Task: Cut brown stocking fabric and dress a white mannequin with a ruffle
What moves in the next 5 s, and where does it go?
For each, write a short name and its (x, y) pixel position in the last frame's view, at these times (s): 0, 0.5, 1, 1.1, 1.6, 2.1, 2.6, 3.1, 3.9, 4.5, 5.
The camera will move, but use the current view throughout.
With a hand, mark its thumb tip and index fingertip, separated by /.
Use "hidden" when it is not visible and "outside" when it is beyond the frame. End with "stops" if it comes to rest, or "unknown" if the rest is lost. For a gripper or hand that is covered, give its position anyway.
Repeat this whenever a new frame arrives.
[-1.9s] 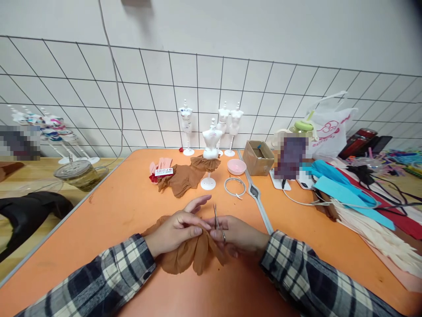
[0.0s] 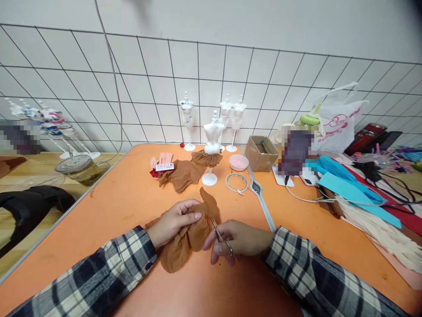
small metal scissors: (220, 237) (217, 241) (214, 239) (213, 239) (212, 236) (212, 244) (214, 244) (213, 244) (214, 245) (235, 210) (226, 208)
brown stocking fabric: (190, 233) (190, 237) (189, 239) (190, 240) (190, 242) (186, 248) (187, 249) (188, 250) (188, 249) (185, 236) (186, 223)
left hand: (203, 215)/(205, 209) (205, 216)/(208, 211) (206, 221)/(210, 209) (207, 222)/(211, 210) (204, 218)/(207, 196) (208, 227)/(206, 227) (210, 233)/(204, 232) (211, 237)/(203, 236) (212, 240)/(204, 238) (202, 226)/(202, 228) (196, 202)/(197, 202)
right hand: (211, 257)/(205, 254) (206, 262)/(202, 250) (204, 255)/(204, 246) (203, 255)/(206, 248) (203, 253)/(205, 251) (205, 274)/(199, 264) (208, 273)/(202, 269) (208, 274)/(205, 270) (206, 270)/(205, 272) (222, 226)/(217, 216) (218, 215)/(218, 204)

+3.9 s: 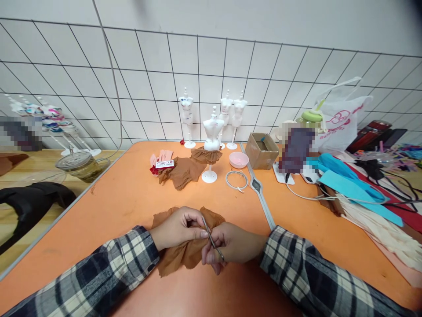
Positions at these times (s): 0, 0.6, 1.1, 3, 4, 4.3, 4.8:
small metal scissors: (212, 241) (234, 207) (225, 205) (239, 207) (218, 238) (217, 239) (216, 235)
brown stocking fabric: (186, 245) (183, 232) (184, 219) (194, 218) (197, 208) (195, 207) (199, 209)
left hand: (210, 236)/(202, 234) (200, 222)/(200, 224) (195, 199)/(196, 198) (203, 220)/(202, 219) (202, 213)/(209, 201) (201, 209)/(206, 196) (204, 214)/(208, 197)
right hand: (203, 265)/(203, 267) (220, 222)/(215, 212) (217, 212)/(217, 200) (228, 204)/(223, 196) (209, 256)/(208, 256) (208, 254)/(207, 252) (206, 248)/(209, 250)

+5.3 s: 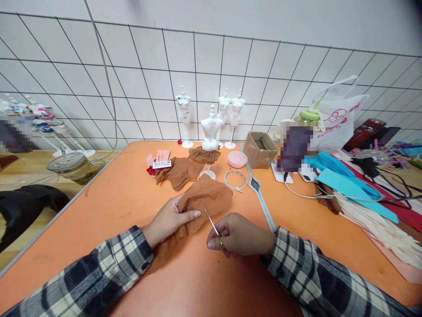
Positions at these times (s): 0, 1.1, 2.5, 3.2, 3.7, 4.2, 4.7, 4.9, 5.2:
brown stocking fabric: (196, 209) (197, 212) (196, 213) (196, 214) (197, 218) (197, 218) (197, 221) stops
left hand: (201, 213)/(205, 194) (203, 216)/(208, 198) (204, 216)/(209, 197) (205, 214)/(207, 195) (205, 216)/(205, 195) (206, 220)/(210, 198) (203, 207)/(208, 196) (203, 206)/(206, 196) (206, 212)/(214, 209)
right hand: (206, 248)/(210, 250) (204, 252)/(206, 252) (202, 248)/(205, 249) (202, 246)/(208, 250) (203, 246)/(208, 246) (202, 247)/(207, 243) (204, 243)/(209, 244) stops

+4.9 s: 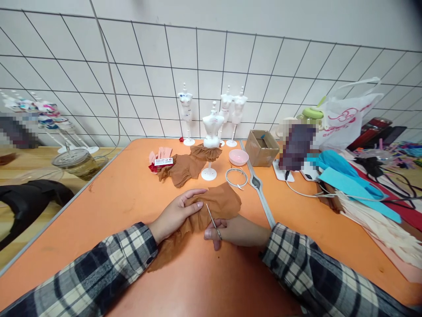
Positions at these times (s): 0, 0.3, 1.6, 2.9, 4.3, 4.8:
small metal scissors: (214, 225) (215, 225) (215, 225) (214, 206) (210, 223) (210, 222)
brown stocking fabric: (198, 217) (197, 220) (198, 222) (181, 196) (193, 215) (192, 216)
left hand: (204, 203)/(207, 193) (207, 208)/(215, 206) (206, 207)/(209, 210) (179, 185)/(186, 177) (199, 211)/(207, 201) (200, 214)/(207, 197)
right hand: (204, 235)/(209, 239) (204, 236)/(208, 240) (209, 243)/(217, 250) (207, 218)/(207, 208) (201, 239)/(212, 246) (201, 235)/(209, 244)

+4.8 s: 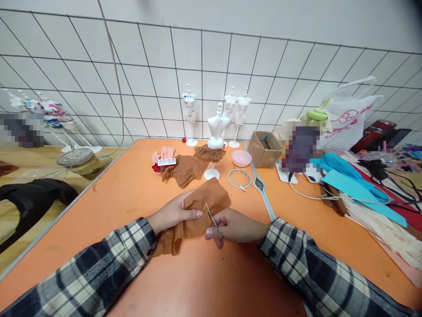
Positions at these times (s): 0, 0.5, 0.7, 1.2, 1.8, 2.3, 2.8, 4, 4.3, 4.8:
left hand: (204, 215)/(211, 198) (204, 216)/(212, 199) (205, 217)/(213, 199) (206, 218)/(214, 202) (207, 211)/(213, 194) (206, 212)/(212, 198) (206, 207)/(210, 192) (206, 207)/(209, 197) (205, 201)/(202, 205) (206, 206)/(208, 205)

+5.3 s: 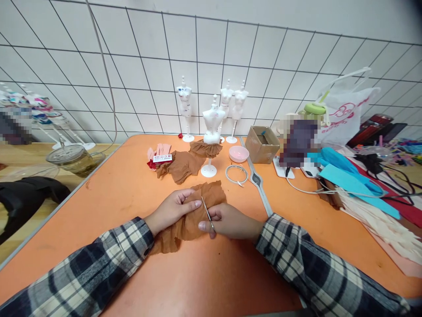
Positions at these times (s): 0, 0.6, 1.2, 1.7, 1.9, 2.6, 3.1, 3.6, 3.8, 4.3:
left hand: (203, 204)/(203, 204) (203, 205)/(205, 204) (202, 200)/(199, 206) (203, 202)/(198, 207) (204, 203)/(199, 207) (205, 207)/(200, 212) (205, 207)/(201, 213) (204, 204)/(199, 213) stops

